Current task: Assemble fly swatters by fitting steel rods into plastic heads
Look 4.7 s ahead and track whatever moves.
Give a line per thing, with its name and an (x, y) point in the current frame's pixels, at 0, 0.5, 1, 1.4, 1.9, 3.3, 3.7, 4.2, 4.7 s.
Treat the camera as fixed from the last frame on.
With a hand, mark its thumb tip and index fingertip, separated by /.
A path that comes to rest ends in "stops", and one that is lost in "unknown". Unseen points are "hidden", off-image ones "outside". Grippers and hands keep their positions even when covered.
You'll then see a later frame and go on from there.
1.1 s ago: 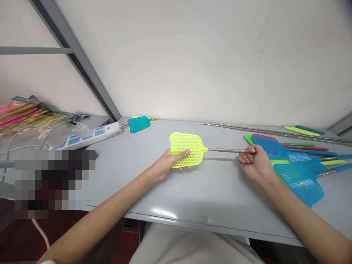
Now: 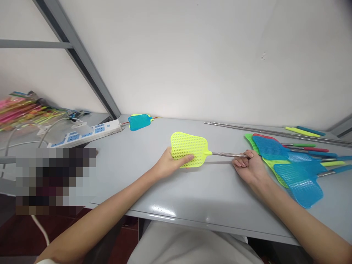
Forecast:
yellow fly swatter with steel rod: (190, 150) (189, 151) (189, 152) (191, 150) (190, 159) (198, 168) (198, 170) (199, 169) (203, 168)
left hand: (194, 157)/(196, 151) (195, 155)/(197, 152) (193, 154)/(197, 152) (191, 151)/(197, 149) (191, 153)/(198, 150) (204, 165)/(204, 159) (204, 165)/(206, 161) (205, 164)/(208, 159) (207, 163)/(211, 156)
right hand: (245, 151)/(251, 158) (249, 152)/(253, 160) (253, 147)/(256, 157) (256, 141)/(260, 150) (255, 135)/(258, 145) (253, 149)/(260, 161) (257, 148)/(263, 162) (253, 150)/(259, 162) (260, 143)/(269, 154)

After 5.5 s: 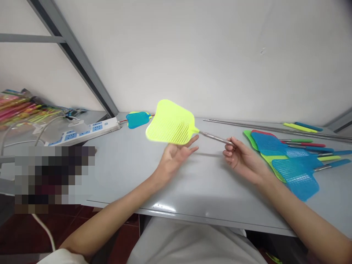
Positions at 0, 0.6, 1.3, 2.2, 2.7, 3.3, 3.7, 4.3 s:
yellow fly swatter with steel rod: (172, 123) (153, 127) (176, 141) (194, 125) (206, 132) (234, 145) (237, 157) (229, 152)
left hand: (183, 142)/(191, 127) (165, 132)/(181, 141) (188, 148)/(195, 160) (204, 157)/(209, 167) (196, 154)/(197, 165) (205, 164)/(213, 176) (202, 161)/(212, 169) (165, 132)/(174, 133)
right hand: (232, 140)/(228, 142) (207, 188)/(193, 185) (202, 174)/(207, 190) (207, 159)/(203, 174) (225, 141)/(214, 145) (238, 136)/(232, 139) (231, 147)/(225, 147) (227, 142)/(220, 141)

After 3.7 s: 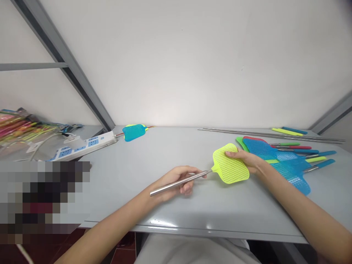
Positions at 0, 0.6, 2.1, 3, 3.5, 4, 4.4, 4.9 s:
yellow fly swatter with steel rod: (230, 164) (223, 160) (207, 176) (206, 179) (206, 180) (207, 180) (205, 178) (208, 179)
left hand: (197, 170)/(207, 177) (161, 144)/(169, 144) (155, 116)/(160, 132) (159, 126)/(156, 140) (155, 127)/(154, 143) (150, 127)/(150, 146) (152, 128)/(148, 141) (149, 138)/(145, 145)
right hand: (224, 154)/(219, 154) (220, 150)/(214, 149) (206, 168)/(201, 163) (205, 171)/(199, 165) (205, 171)/(198, 166) (205, 172)/(196, 167) (205, 171)/(197, 165) (205, 176)/(199, 170)

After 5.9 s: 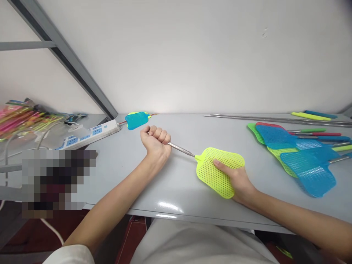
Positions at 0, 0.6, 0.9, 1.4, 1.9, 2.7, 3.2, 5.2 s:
yellow fly swatter with steel rod: (219, 172) (218, 171) (219, 170) (219, 168) (219, 165) (215, 160) (206, 155) (148, 206)
yellow handle grip: (311, 117) (311, 117) (311, 117) (311, 117) (311, 117) (311, 117) (311, 117) (297, 115)
left hand: (151, 127)/(151, 137) (149, 126)/(150, 137) (149, 127)/(150, 138) (151, 129)/(152, 139) (153, 130)/(152, 137) (145, 121)/(152, 125) (142, 125)/(146, 126) (196, 142)/(198, 150)
right hand: (216, 161)/(213, 156) (216, 160)/(211, 156) (217, 159)/(211, 156) (217, 157)/(210, 154) (219, 155)/(213, 150) (220, 150)/(212, 144) (222, 144)/(209, 149) (295, 117)/(300, 118)

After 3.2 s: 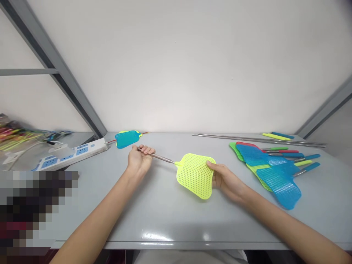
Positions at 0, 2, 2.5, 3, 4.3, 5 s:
yellow fly swatter with steel rod: (195, 175) (135, 236) (134, 235) (124, 223) (120, 189) (121, 191)
yellow handle grip: (276, 137) (268, 136) (269, 128) (272, 118) (198, 169) (199, 173)
left hand: (135, 145)/(139, 147) (186, 161)/(187, 169) (186, 161)/(188, 169) (194, 167)/(188, 177) (186, 172)/(188, 172) (189, 177)/(190, 178)
right hand: (208, 163)/(198, 168) (267, 138)/(271, 138) unknown

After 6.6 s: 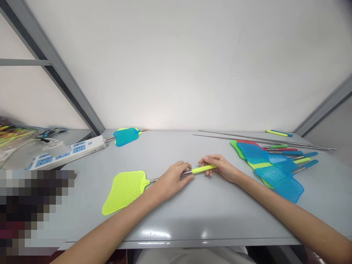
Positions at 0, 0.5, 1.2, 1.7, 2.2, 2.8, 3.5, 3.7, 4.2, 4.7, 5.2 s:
yellow fly swatter with steel rod: (125, 191) (126, 191) (128, 191) (128, 191) (130, 190) (133, 183) (157, 160) (157, 162) (156, 148) (156, 150) (154, 149)
yellow handle grip: (203, 169) (203, 170) (200, 174) (199, 175) (198, 175) (202, 169) (210, 157) (211, 156) (215, 154) (214, 156) (210, 158)
left hand: (192, 176)/(193, 172) (194, 176)/(194, 175) (196, 177)/(199, 177) (197, 177)/(201, 177) (197, 179)/(201, 177) (181, 156)/(185, 159) (161, 150)/(152, 147) (161, 150)/(153, 148) (158, 142)/(158, 143) (161, 144)/(163, 145) (157, 143)/(158, 142)
right hand: (206, 159)/(200, 164) (205, 160)/(199, 165) (202, 164)/(196, 170) (200, 166)/(196, 171) (200, 169)/(194, 170) (204, 163)/(199, 163) (212, 153)/(209, 150) (212, 152)/(210, 149) (215, 150)/(213, 147) (214, 150)/(208, 153) (212, 158)/(217, 165)

